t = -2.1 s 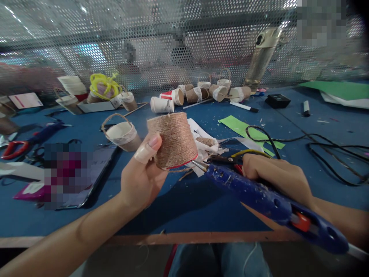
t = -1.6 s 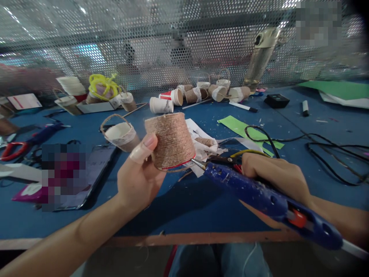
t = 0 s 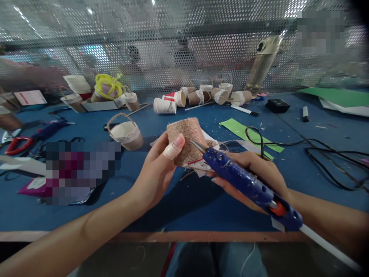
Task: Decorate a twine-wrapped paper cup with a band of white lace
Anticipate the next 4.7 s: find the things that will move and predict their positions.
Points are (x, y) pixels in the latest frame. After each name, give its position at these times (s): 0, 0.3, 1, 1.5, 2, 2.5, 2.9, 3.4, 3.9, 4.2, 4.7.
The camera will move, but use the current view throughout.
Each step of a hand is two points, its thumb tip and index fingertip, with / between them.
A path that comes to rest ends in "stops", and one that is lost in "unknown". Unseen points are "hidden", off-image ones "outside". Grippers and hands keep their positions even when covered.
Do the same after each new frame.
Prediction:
twine-wrapped paper cup: (186, 142) (188, 143) (185, 145) (189, 148) (193, 150) (195, 151) (196, 151) (196, 150) (192, 147) (187, 144) (185, 148)
blue hot glue gun: (248, 185) (260, 165) (271, 161) (264, 152) (260, 152) (258, 153) (256, 153) (251, 151) (255, 169) (252, 165) (266, 197)
left hand: (184, 135)/(190, 138) (188, 138)/(189, 129) (191, 143)/(183, 130) (193, 144)/(186, 131) (193, 145)/(191, 134) (193, 146)/(195, 134) (193, 147)/(196, 134) (193, 146)/(197, 135) (185, 138)/(202, 135) (181, 136)/(196, 131) (176, 141)/(188, 122)
right hand: (219, 184)/(227, 176) (224, 173)/(233, 165) (227, 165)/(238, 159) (227, 162)/(235, 155) (226, 162)/(235, 155) (226, 163)/(236, 156) (226, 164)/(235, 157) (223, 167)/(234, 156) (226, 173)/(235, 165) (228, 169)/(238, 164) (236, 183)/(245, 187)

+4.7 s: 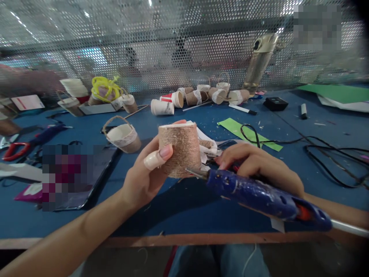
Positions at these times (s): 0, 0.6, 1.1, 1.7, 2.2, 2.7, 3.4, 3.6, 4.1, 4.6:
twine-wrapped paper cup: (180, 150) (172, 146) (170, 144) (171, 144) (171, 143) (171, 143) (174, 145) (174, 144) stops
left hand: (170, 143)/(184, 124) (165, 142)/(176, 121) (167, 143)/(172, 121) (168, 142)/(171, 117) (164, 139)/(169, 117) (164, 139)/(172, 124) (163, 136)/(175, 122) (160, 134)/(171, 119) (162, 134)/(172, 120) (156, 131)/(173, 121)
right hand: (233, 185)/(242, 189) (233, 177)/(254, 190) (242, 171)/(252, 187) (242, 172)/(255, 187) (244, 170)/(256, 185) (247, 175)/(255, 186) (246, 174)/(257, 190) (248, 173)/(255, 186) (244, 176)/(255, 189) (241, 179)/(255, 190)

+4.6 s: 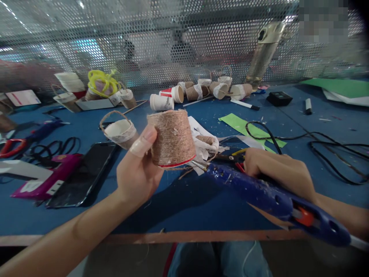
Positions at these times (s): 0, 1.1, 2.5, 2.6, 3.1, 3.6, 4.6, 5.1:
twine-wrapped paper cup: (171, 138) (171, 137) (170, 138) (170, 138) (174, 138) (181, 141) (181, 144) (182, 144)
blue hot glue gun: (269, 199) (268, 196) (267, 190) (266, 190) (277, 173) (267, 158) (277, 140) hidden
left hand: (155, 126)/(172, 115) (152, 125)/(173, 116) (153, 126)/(175, 117) (152, 126)/(174, 116) (157, 127)/(174, 119) (170, 130)/(181, 124) (178, 137)/(176, 124) (179, 138)/(176, 127)
right hand: (244, 176)/(259, 188) (244, 180)/(260, 185) (244, 182)/(258, 184) (244, 183)/(258, 184) (232, 172)/(253, 173) (223, 171)/(234, 161) (229, 161)/(234, 164) unknown

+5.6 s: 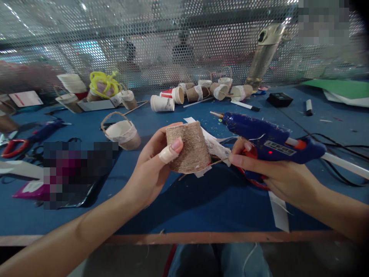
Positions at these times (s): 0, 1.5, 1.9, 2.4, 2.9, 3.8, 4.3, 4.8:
twine-wrapped paper cup: (189, 147) (198, 153) (198, 154) (192, 150) (187, 146) (173, 143) stops
left hand: (181, 141)/(183, 131) (185, 148)/(191, 130) (187, 151)/(192, 127) (180, 133)/(194, 129) (173, 127)/(193, 126) (151, 126)/(172, 115) (153, 129)/(170, 114) (151, 126)/(171, 112)

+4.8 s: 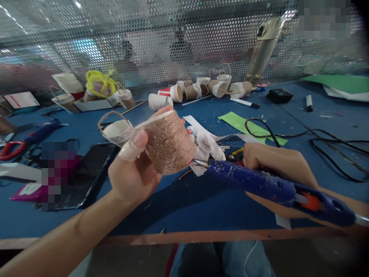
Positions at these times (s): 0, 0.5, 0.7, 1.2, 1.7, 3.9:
twine-wrapped paper cup: (169, 142) (169, 143) (168, 141) (180, 147) (165, 144) (157, 142)
blue hot glue gun: hidden hidden hidden hidden (266, 128) (272, 132)
left hand: (148, 125)/(169, 110) (146, 125)/(167, 111) (145, 125)/(165, 107) (159, 127)/(181, 121) (146, 117)/(174, 121) (120, 123)/(153, 110)
right hand: (244, 180)/(264, 184) (243, 180)/(264, 184) (243, 180)/(264, 180) (232, 170)/(250, 166) (270, 138)/(266, 129) unknown

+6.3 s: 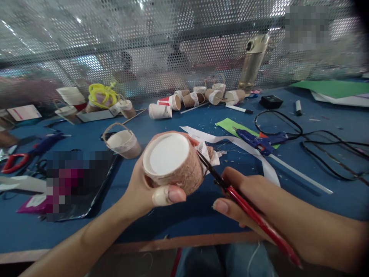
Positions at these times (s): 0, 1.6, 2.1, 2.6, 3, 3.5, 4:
twine-wrapped paper cup: (174, 163) (183, 183) (182, 179) (181, 164) (185, 168) stops
red and yellow handled scissors: (236, 197) (251, 204) (251, 200) (239, 185) (253, 191) stops
left hand: (179, 215)/(178, 139) (181, 269)/(211, 169) (169, 228)/(205, 160) (153, 173)/(186, 133) (157, 177)/(188, 141) (155, 173)/(188, 138) (153, 176)/(186, 138)
right hand: (208, 201)/(222, 200) (221, 211)/(233, 206) (223, 208)/(241, 201) (243, 183)/(242, 181) (218, 187)/(220, 186) (221, 183)/(226, 188) (216, 188)/(224, 188)

